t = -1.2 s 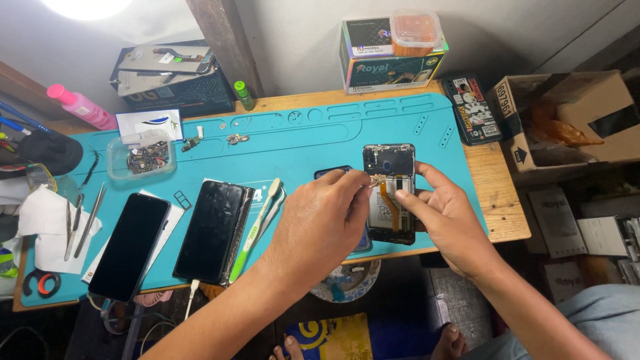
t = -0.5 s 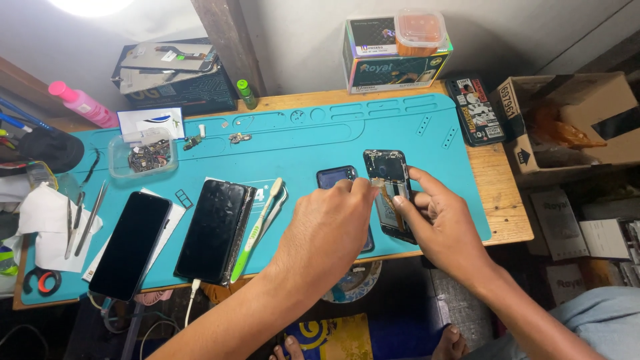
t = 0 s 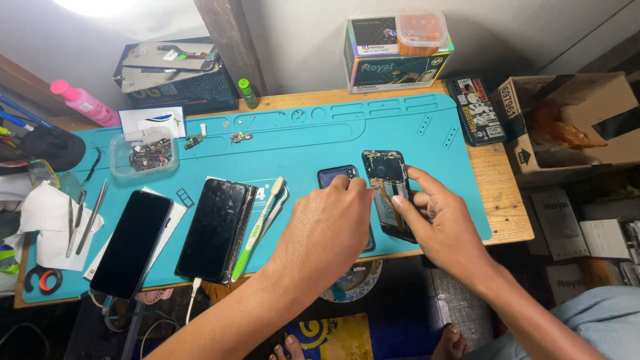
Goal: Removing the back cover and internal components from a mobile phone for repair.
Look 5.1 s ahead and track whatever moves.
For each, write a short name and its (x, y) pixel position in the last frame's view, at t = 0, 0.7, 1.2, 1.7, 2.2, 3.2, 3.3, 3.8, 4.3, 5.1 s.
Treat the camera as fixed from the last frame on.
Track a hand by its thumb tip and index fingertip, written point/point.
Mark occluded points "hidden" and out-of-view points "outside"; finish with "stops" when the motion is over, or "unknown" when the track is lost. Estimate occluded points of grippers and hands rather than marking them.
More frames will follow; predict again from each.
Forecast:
opened phone with exposed battery: (390, 196) (390, 198) (397, 191) (383, 209) (380, 212) (395, 191) (394, 193) (393, 193) (392, 191) (398, 189)
left hand: (364, 205)/(355, 203) (370, 204)/(357, 192) (350, 211)/(356, 179) (367, 199)/(367, 192) (363, 201)/(361, 193) (363, 194)/(367, 190) (363, 192)/(368, 189) (363, 196)/(367, 190) (364, 195)/(361, 195) (366, 196)/(362, 176)
right hand: (404, 201)/(399, 169) (397, 202)/(394, 166) (404, 188)/(404, 160) (381, 210)/(384, 172) (380, 220)/(372, 177) (408, 199)/(404, 162) (405, 199)/(403, 162) (409, 204)/(405, 169) (405, 202)/(403, 166) (407, 195)/(403, 159)

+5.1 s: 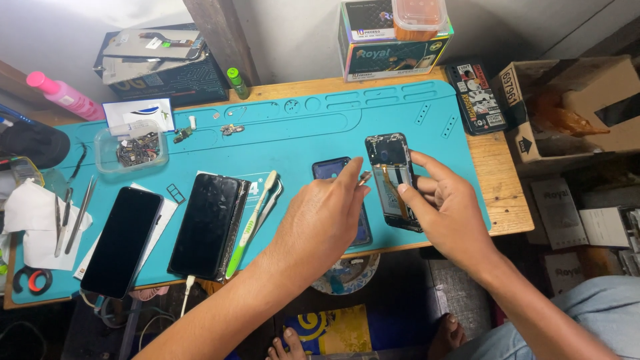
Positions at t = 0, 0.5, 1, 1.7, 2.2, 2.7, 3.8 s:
opened phone with exposed battery: (395, 182) (400, 178) (410, 185) (400, 189) (404, 191) (438, 177) hidden
small gold screwdriver: (363, 180) hidden hidden hidden (308, 209) stops
pink handheld fan: (148, 293) (148, 293) (148, 293) (148, 293) (148, 293) (148, 293) (111, 352)
left hand: (362, 191)/(358, 170) (331, 210)/(330, 210) (296, 198)/(299, 187) (285, 204)/(298, 194) (286, 189)/(267, 196) (27, 309)/(42, 317) outside
right hand: (404, 188)/(400, 151) (407, 181)/(415, 149) (402, 187)/(414, 154) (390, 192)/(409, 155) (388, 204)/(410, 158) (343, 246)/(349, 239) (310, 315)/(304, 331)

